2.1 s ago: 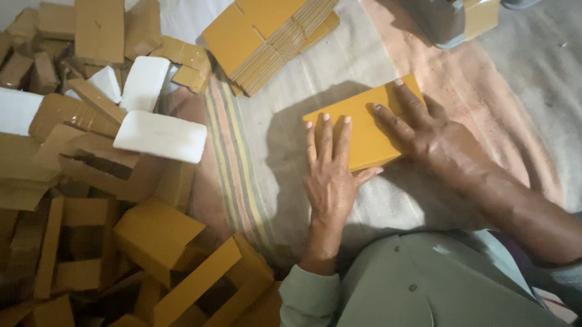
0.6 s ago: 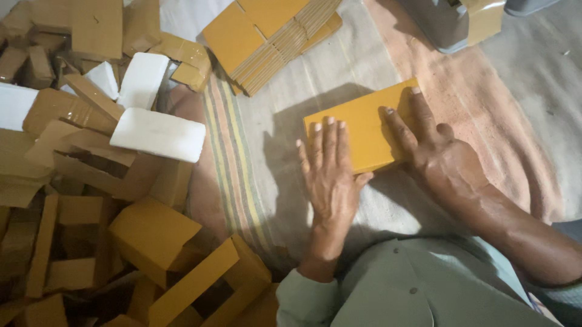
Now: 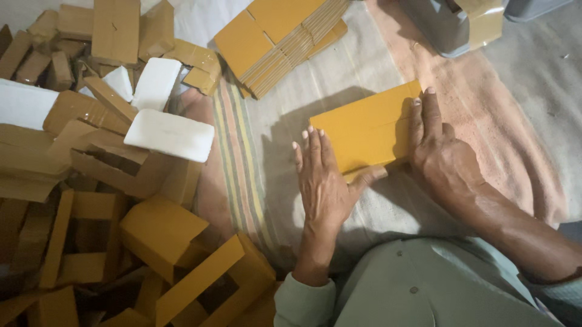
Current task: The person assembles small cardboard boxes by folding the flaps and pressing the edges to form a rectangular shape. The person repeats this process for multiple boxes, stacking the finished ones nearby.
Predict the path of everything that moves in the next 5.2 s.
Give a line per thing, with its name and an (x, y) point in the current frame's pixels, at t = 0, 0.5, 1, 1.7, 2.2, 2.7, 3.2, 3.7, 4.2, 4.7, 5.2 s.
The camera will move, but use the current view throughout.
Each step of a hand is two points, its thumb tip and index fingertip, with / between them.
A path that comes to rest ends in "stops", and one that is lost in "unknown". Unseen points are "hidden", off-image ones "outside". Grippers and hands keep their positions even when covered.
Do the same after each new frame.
left hand: (379, 175)/(318, 135) (396, 115)/(375, 83) (399, 114)/(374, 87) (333, 128)/(323, 104) (330, 129)/(321, 108) (346, 122)/(331, 103) (353, 108)/(344, 110) (353, 109)/(342, 118) (348, 110)/(344, 113) (347, 113)/(340, 110) (347, 114)/(341, 107)
right hand: (431, 141)/(423, 101) (409, 154)/(421, 103) (419, 150)/(416, 103) (369, 148)/(388, 109) (369, 110)/(381, 73) (366, 116)/(373, 82) (385, 98)/(393, 92) (370, 114)/(394, 106) (381, 102)/(389, 95) (371, 100)/(387, 97) (378, 106)/(388, 98)

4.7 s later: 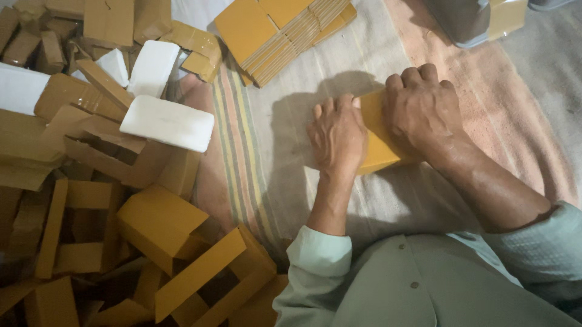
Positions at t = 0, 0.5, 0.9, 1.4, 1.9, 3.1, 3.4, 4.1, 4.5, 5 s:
left hand: (356, 104)/(349, 101) (357, 105)/(349, 97) (360, 102)/(339, 97) (353, 105)/(342, 98) (364, 122)/(342, 97) (358, 121)/(337, 99) (366, 111)/(338, 102) (351, 103)/(340, 106) (356, 108)/(350, 103) (360, 98)/(350, 100)
right hand: (383, 91)/(399, 88) (390, 98)/(400, 90) (369, 105)/(397, 91) (370, 122)/(393, 76) (374, 120)/(393, 77) (398, 110)/(398, 78) (382, 110)/(409, 88) (395, 92)/(409, 85) (376, 112)/(382, 99) (380, 94)/(396, 91)

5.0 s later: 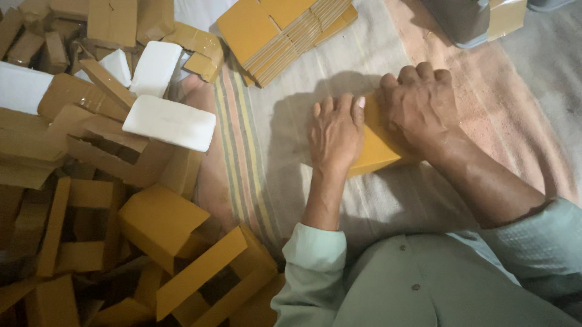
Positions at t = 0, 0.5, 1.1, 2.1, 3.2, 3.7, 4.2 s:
small yellow cardboard box: (376, 129) (374, 128) (380, 126) (383, 128) (380, 140) (379, 140) (378, 145)
left hand: (361, 97)/(351, 100) (354, 103)/(323, 88) (332, 122)/(330, 129) (313, 144)/(314, 118) (344, 156)/(308, 139) (346, 148)/(322, 121) (352, 156)/(344, 125)
right hand: (381, 94)/(396, 91) (387, 86)/(401, 74) (413, 101)/(436, 100) (454, 121)/(435, 87) (416, 139)/(438, 103) (416, 133)/(424, 86) (391, 138)/(407, 102)

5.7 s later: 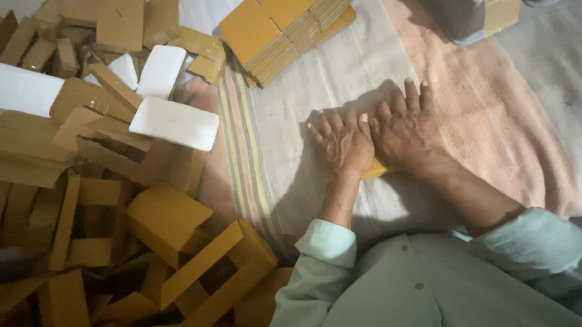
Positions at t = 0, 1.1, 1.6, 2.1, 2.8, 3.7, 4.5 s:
left hand: (365, 119)/(349, 113) (357, 101)/(355, 114) (358, 106)/(350, 118) (370, 109)/(362, 115) (363, 114)/(352, 119) (360, 111)/(351, 116) (359, 108)/(350, 118)
right hand: (371, 122)/(384, 99) (361, 100)/(375, 108) (367, 117)/(379, 117) (373, 115)/(388, 109) (372, 115)/(392, 112) (382, 109)/(399, 104) (379, 109)/(395, 104)

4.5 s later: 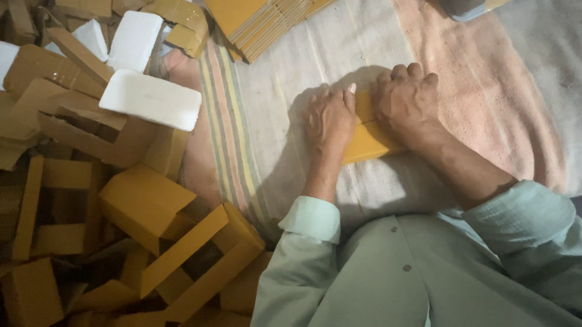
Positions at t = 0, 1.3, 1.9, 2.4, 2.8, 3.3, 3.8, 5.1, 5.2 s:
small yellow cardboard box: (372, 123) (374, 129) (373, 135) (376, 144) (375, 144) (373, 136) (372, 122) (372, 107) (372, 106)
left hand: (352, 87)/(342, 97) (353, 97)/(342, 107) (351, 102)/(344, 117) (364, 117)/(347, 130) (355, 113)/(345, 126) (389, 167)/(367, 125) (378, 158)/(358, 114) (370, 151)/(349, 114) (369, 152)/(346, 114)
right hand: (372, 88)/(388, 83) (366, 109)/(388, 99) (376, 105)/(390, 104) (379, 116)/(390, 114) (379, 118)/(390, 106) (379, 152)/(373, 113) (386, 157)/(387, 91) (388, 148)/(389, 94) (395, 143)/(402, 88)

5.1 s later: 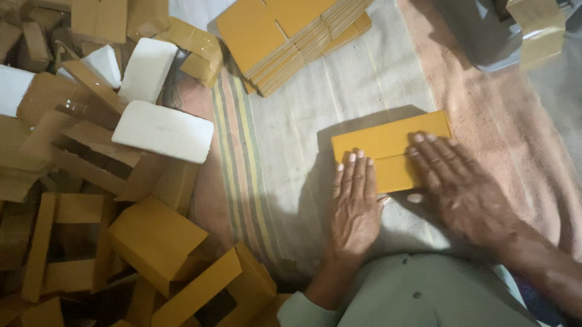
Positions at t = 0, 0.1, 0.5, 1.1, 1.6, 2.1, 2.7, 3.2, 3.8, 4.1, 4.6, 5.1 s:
left hand: (388, 196)/(368, 157) (387, 198)/(364, 157) (395, 191)/(371, 151) (374, 127)/(367, 115) (370, 150)/(362, 122) (390, 193)/(368, 149) (383, 167)/(351, 143) (373, 174)/(351, 148) (378, 133)/(355, 120) (375, 136)/(353, 125) (365, 133)/(352, 121) (365, 135)/(352, 121)
right hand: (410, 202)/(412, 147) (418, 198)/(426, 141) (417, 189)/(421, 141) (378, 125)/(385, 122) (399, 158)/(417, 108) (397, 197)/(406, 122) (392, 167)/(408, 123) (400, 153)/(420, 109) (395, 138)/(418, 104) (397, 134)/(418, 106) (403, 122)/(413, 102) (399, 127)/(415, 105)

